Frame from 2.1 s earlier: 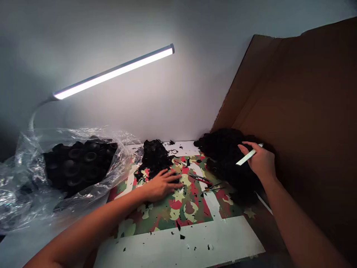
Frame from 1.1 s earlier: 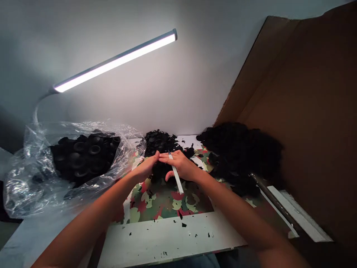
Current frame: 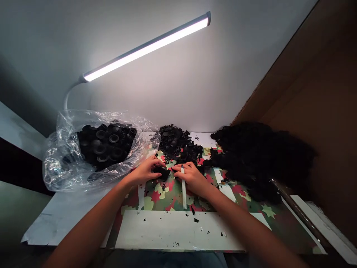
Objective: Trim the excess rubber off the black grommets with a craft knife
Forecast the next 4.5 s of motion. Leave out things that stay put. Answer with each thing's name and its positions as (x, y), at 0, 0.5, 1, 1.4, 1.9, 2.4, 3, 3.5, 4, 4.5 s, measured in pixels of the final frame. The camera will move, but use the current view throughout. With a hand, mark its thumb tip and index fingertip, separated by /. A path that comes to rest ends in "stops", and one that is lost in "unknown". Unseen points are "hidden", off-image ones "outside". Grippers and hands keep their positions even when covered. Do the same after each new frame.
white-handled craft knife: (184, 187) (206, 167) (196, 180) (197, 182) (193, 186) (195, 179) (202, 168) (208, 173) (189, 185) (192, 182)
small cluster of untrimmed black grommets: (162, 173) (166, 170) (168, 170) (168, 171) (168, 174) (169, 171) (168, 171) (169, 168) (171, 171) (169, 173)
left hand: (161, 173)/(166, 166) (168, 173)/(171, 166) (175, 171)/(173, 160) (171, 176)/(171, 157) (173, 178)/(175, 160) (175, 174)/(174, 159) (175, 174)/(174, 165) (171, 168)/(171, 161) (176, 176)/(177, 168) (172, 172)/(174, 167)
right hand: (180, 176)/(175, 177) (194, 156)/(182, 153) (180, 168)/(174, 163) (180, 169)/(178, 169) (177, 173)/(173, 173) (180, 167)/(177, 167) (193, 159)/(189, 161) (190, 160)/(187, 162) (177, 173)/(174, 169) (181, 167)/(180, 169)

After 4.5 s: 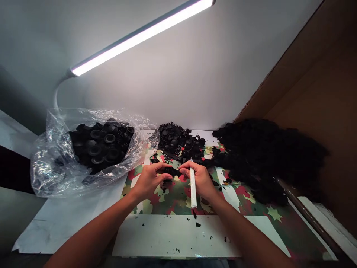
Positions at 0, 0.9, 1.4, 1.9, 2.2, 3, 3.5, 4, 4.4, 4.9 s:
white-handled craft knife: (193, 185) (176, 181) (181, 174) (190, 175) (182, 185) (177, 182) (191, 176) (216, 190) (200, 186) (196, 184)
left hand: (171, 175)/(173, 168) (173, 176)/(175, 172) (173, 178)/(176, 177) (174, 176)/(172, 168) (173, 177)/(173, 170) (171, 171)/(171, 168) (170, 171)/(167, 164) (170, 168)/(167, 163) (171, 171)/(167, 165) (171, 172)/(167, 170)
right hand: (181, 168)/(180, 171) (173, 171)/(175, 172) (179, 167)/(181, 167) (183, 159)/(179, 164) (174, 174)/(171, 170) (179, 171)/(174, 173) (184, 160)/(184, 162) (190, 164)/(176, 156) (178, 171)/(181, 178) (174, 172)/(174, 177)

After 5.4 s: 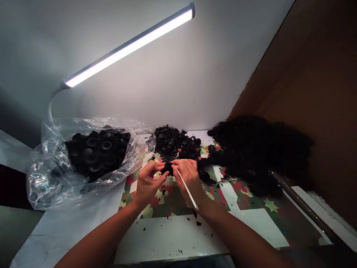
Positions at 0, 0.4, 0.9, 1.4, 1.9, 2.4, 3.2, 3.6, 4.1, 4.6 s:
white-handled craft knife: (186, 187) (195, 177) (191, 185) (198, 167) (204, 164) (195, 170) (171, 189) (177, 181) (174, 190) (167, 204)
black rubber grommet: hidden hidden hidden hidden hidden (172, 178) (163, 170) (165, 175) stops
left hand: (167, 172)/(163, 172) (169, 171)/(167, 168) (169, 172)/(168, 171) (166, 172)/(162, 167) (160, 162)/(158, 166) (168, 176)/(167, 162) (167, 170)/(167, 165) (170, 178)/(171, 175) (167, 176)/(170, 174) (169, 172)/(166, 177)
right hand: (174, 166)/(172, 169) (174, 169)/(174, 175) (171, 171)/(168, 173) (187, 158)/(185, 162) (184, 160)/(184, 164) (174, 169)/(179, 176) (167, 175)/(167, 170) (173, 173)/(173, 179) (169, 176)/(171, 179) (171, 176)/(171, 184)

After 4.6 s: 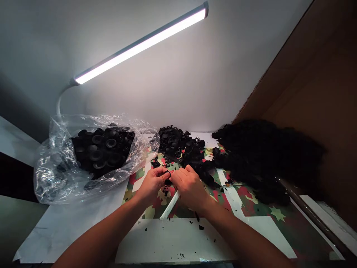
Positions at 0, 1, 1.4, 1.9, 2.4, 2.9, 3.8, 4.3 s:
white-handled craft knife: (170, 205) (172, 186) (191, 172) (198, 165) (199, 188) (196, 193) (199, 182) (197, 190)
left hand: (174, 173)/(170, 178) (168, 184)/(173, 187) (172, 178)/(171, 177) (170, 177)/(171, 175) stops
right hand: (175, 177)/(174, 185) (178, 183)/(174, 187) (182, 167)/(187, 181) (189, 161)/(181, 168) (176, 180)/(178, 184) (175, 183)/(173, 184) (178, 174)/(179, 180) (176, 177)/(176, 184)

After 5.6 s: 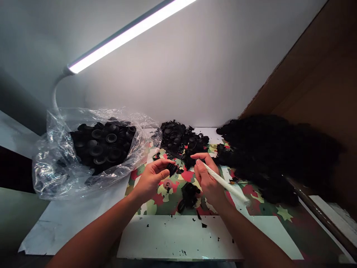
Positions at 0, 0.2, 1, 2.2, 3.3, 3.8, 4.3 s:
white-handled craft knife: (221, 180) (213, 183) (210, 188) (190, 192) (259, 199) (230, 186) (233, 168)
left hand: (172, 170)/(174, 164) (175, 174)/(175, 165) (164, 159)/(172, 165) (171, 168)/(173, 163) (176, 178)/(177, 163) (177, 179)/(179, 166) (174, 184)/(176, 163)
right hand: (197, 159)/(192, 161) (188, 161)/(184, 174) (190, 165)/(187, 170) (179, 173)/(179, 178) (258, 183)/(254, 182) (231, 173)/(229, 173) (239, 165)/(237, 163)

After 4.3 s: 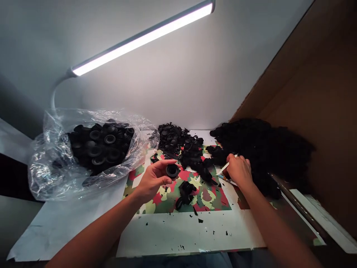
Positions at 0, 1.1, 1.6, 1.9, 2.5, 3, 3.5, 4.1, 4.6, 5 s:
white-handled craft knife: (225, 167) (217, 169) (266, 179) (256, 172) (196, 198) (196, 199) (194, 199) (200, 202) (228, 198) (226, 198)
black rubber grommet: (172, 170) (173, 170) (172, 169) (172, 168) (168, 166) (169, 168) (169, 168) (169, 164) (92, 129) hidden
small metal snips: (228, 179) (226, 175) (245, 166) (232, 158) (177, 165) (178, 166) (178, 166) (175, 164) (219, 181) (218, 183)
left hand: (174, 181)/(174, 162) (173, 178)/(173, 160) (172, 175)/(173, 161) (171, 175)/(174, 161) (170, 173)/(171, 159) (173, 174)/(173, 160) (173, 174)/(172, 160) (171, 170)/(171, 156) (94, 132)/(90, 123) (94, 131)/(97, 129)
right hand: (230, 164)/(228, 163) (225, 164)/(223, 159) (254, 175)/(261, 174) (230, 165)/(235, 164) (181, 175)/(172, 166) (181, 176)/(172, 169) (180, 177)/(171, 170) (179, 175)/(171, 166) (219, 180)/(216, 174) (219, 182)/(216, 178)

